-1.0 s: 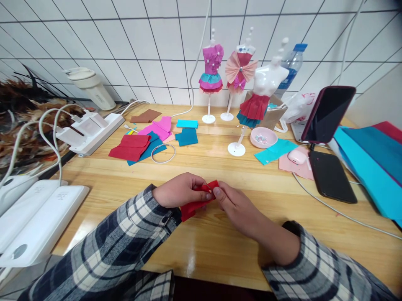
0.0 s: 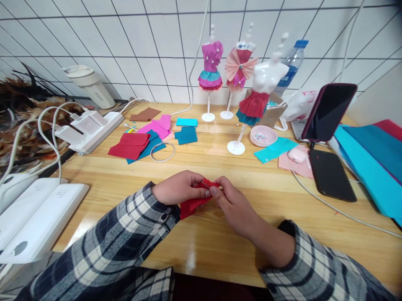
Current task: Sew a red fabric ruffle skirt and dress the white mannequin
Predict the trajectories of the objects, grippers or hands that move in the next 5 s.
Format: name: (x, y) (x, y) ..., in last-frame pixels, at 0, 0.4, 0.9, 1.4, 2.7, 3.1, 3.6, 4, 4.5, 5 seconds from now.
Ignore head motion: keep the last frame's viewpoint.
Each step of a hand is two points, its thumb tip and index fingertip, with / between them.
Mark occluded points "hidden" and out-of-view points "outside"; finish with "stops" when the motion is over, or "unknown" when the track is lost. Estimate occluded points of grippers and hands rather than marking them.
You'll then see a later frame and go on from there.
red fabric strip: (195, 201) (195, 202) (194, 203) (195, 203) (211, 187) (210, 199) (205, 180) (205, 182) stops
black thread snips: hidden hidden hidden hidden (230, 180) (227, 184) (222, 170) (217, 172) (215, 176) (215, 176)
small red fabric scrap: hidden hidden hidden (218, 177) (228, 166) stops
left hand: (217, 196)/(213, 197) (214, 196)/(214, 196) (215, 199)/(215, 199) (217, 196)/(210, 199) (202, 170)/(204, 161) (213, 190)/(214, 190) (209, 171)/(204, 169) (211, 174)/(206, 172) (212, 174)/(208, 174) (214, 176)/(209, 174)
right hand: (211, 187)/(213, 193) (213, 185)/(215, 193) (210, 188)/(212, 193) (215, 181)/(217, 189) (225, 190)/(221, 161) (223, 191)/(219, 156) (227, 170)/(223, 182) (220, 175)/(218, 187) (216, 178)/(220, 190) (213, 180)/(218, 191)

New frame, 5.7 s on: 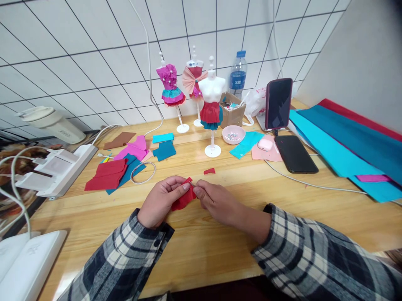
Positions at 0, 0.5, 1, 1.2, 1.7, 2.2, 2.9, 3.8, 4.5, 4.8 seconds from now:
red fabric strip: (185, 196) (188, 198) (187, 199) (178, 190) (178, 195) (179, 197) (180, 198) stops
black thread snips: (193, 185) (200, 183) (207, 181) (209, 181) (199, 177) (196, 182) stops
left hand: (192, 185)/(189, 185) (195, 188)/(191, 190) (194, 187)/(191, 188) (182, 176)/(180, 175) (184, 182)/(183, 180) (187, 183)/(190, 182) (189, 185)/(192, 183) (188, 184)/(190, 186) (190, 186)/(191, 188) (191, 187)/(193, 187)
right hand: (193, 189)/(200, 200) (192, 189)/(200, 199) (195, 186)/(200, 196) (200, 186)/(205, 188) (203, 174)/(204, 185) (198, 183)/(203, 190) (199, 183)/(204, 190) (198, 185)/(203, 190) stops

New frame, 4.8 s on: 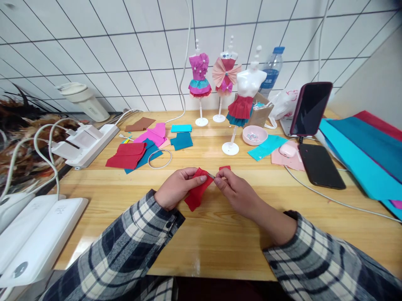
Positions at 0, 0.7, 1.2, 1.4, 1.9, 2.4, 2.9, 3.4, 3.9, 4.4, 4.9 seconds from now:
red fabric strip: (197, 190) (198, 190) (198, 191) (198, 191) (198, 192) (199, 193) (199, 192) (183, 173) (185, 168) (180, 167) (189, 167)
black thread snips: (212, 176) (212, 175) (211, 176) (211, 176) (211, 177) (210, 178) (213, 174) (220, 190) (229, 198) stops
small red fabric scrap: (225, 167) (225, 167) (225, 167) (225, 167) (225, 167) (225, 167) (225, 167) (225, 167) (209, 174) (200, 189) hidden
left hand: (210, 178)/(209, 179) (208, 177)/(209, 179) (210, 179)/(209, 181) (210, 179)/(209, 181) (213, 181)/(208, 185) (214, 182)/(210, 185) (211, 179)/(209, 182) (186, 158)/(186, 159) (184, 158)/(182, 154) (175, 167)/(175, 161) (191, 180)/(195, 176)
right hand: (214, 179)/(218, 184) (216, 177)/(218, 185) (214, 180)/(217, 185) (214, 180)/(217, 186) (213, 180)/(216, 186) (213, 180)/(215, 186) (217, 177)/(216, 184) (219, 194)/(220, 190) (202, 187)/(209, 175) (204, 188)/(205, 191) (240, 160)/(242, 174)

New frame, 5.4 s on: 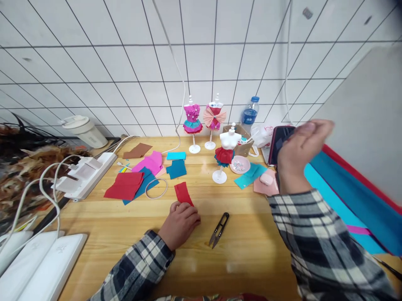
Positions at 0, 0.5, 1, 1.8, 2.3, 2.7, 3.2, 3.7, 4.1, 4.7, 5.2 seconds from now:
red fabric strip: (183, 195) (186, 197) (200, 209) (205, 223) (205, 219) (203, 219) (201, 220) (200, 222) (200, 222) (194, 214) (194, 215)
black thread snips: (219, 229) (219, 229) (228, 195) (237, 186) stops
left hand: (201, 219)/(200, 220) (187, 205)/(190, 201) (195, 228)/(202, 218) (199, 205)/(197, 200) (203, 201)/(202, 197) (203, 199)/(203, 198) (201, 199)/(202, 200) (201, 203)/(201, 203) (205, 206)/(204, 203) (204, 200)/(203, 203) (204, 200)/(204, 201)

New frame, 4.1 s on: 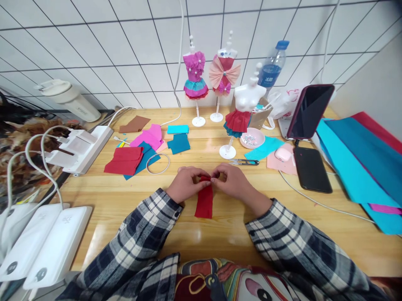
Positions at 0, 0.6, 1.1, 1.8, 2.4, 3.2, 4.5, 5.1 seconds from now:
red fabric strip: (205, 198) (198, 191) (198, 192) (198, 190) (197, 190) (218, 176) (214, 176) (211, 176)
left hand: (210, 182)/(209, 179) (209, 176)/(207, 179) (210, 176)/(209, 177) (207, 176)/(209, 176) (206, 174)/(205, 176) (220, 195)/(219, 194) (216, 190)/(211, 190) (211, 189)/(209, 182)
right hand: (213, 180)/(212, 179) (211, 174)/(209, 172) (212, 175)/(206, 175) (210, 170)/(209, 172) (211, 176)/(211, 176) (226, 195)/(225, 196) (225, 190)/(227, 194) (223, 197)/(220, 195)

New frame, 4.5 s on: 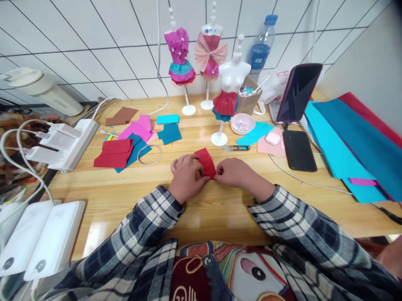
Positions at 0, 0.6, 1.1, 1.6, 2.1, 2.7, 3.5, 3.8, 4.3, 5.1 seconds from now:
red fabric strip: (206, 163) (202, 164) (201, 162) (200, 162) (222, 188) (202, 189) (200, 183) stops
left hand: (208, 177)/(203, 177) (203, 177)/(201, 169) (206, 177)/(206, 179) (209, 176)/(208, 172) (201, 164)/(202, 162) (206, 167)/(207, 169) (199, 163)/(200, 164) (201, 164)/(202, 165) stops
right hand: (217, 177)/(219, 179) (215, 182)/(212, 181) (212, 176)/(212, 176) (212, 175)/(210, 175) (216, 173)/(216, 175) (213, 168)/(209, 168) (237, 172)/(234, 172) (233, 170)/(229, 172) (209, 164)/(205, 165) (216, 161)/(213, 160)

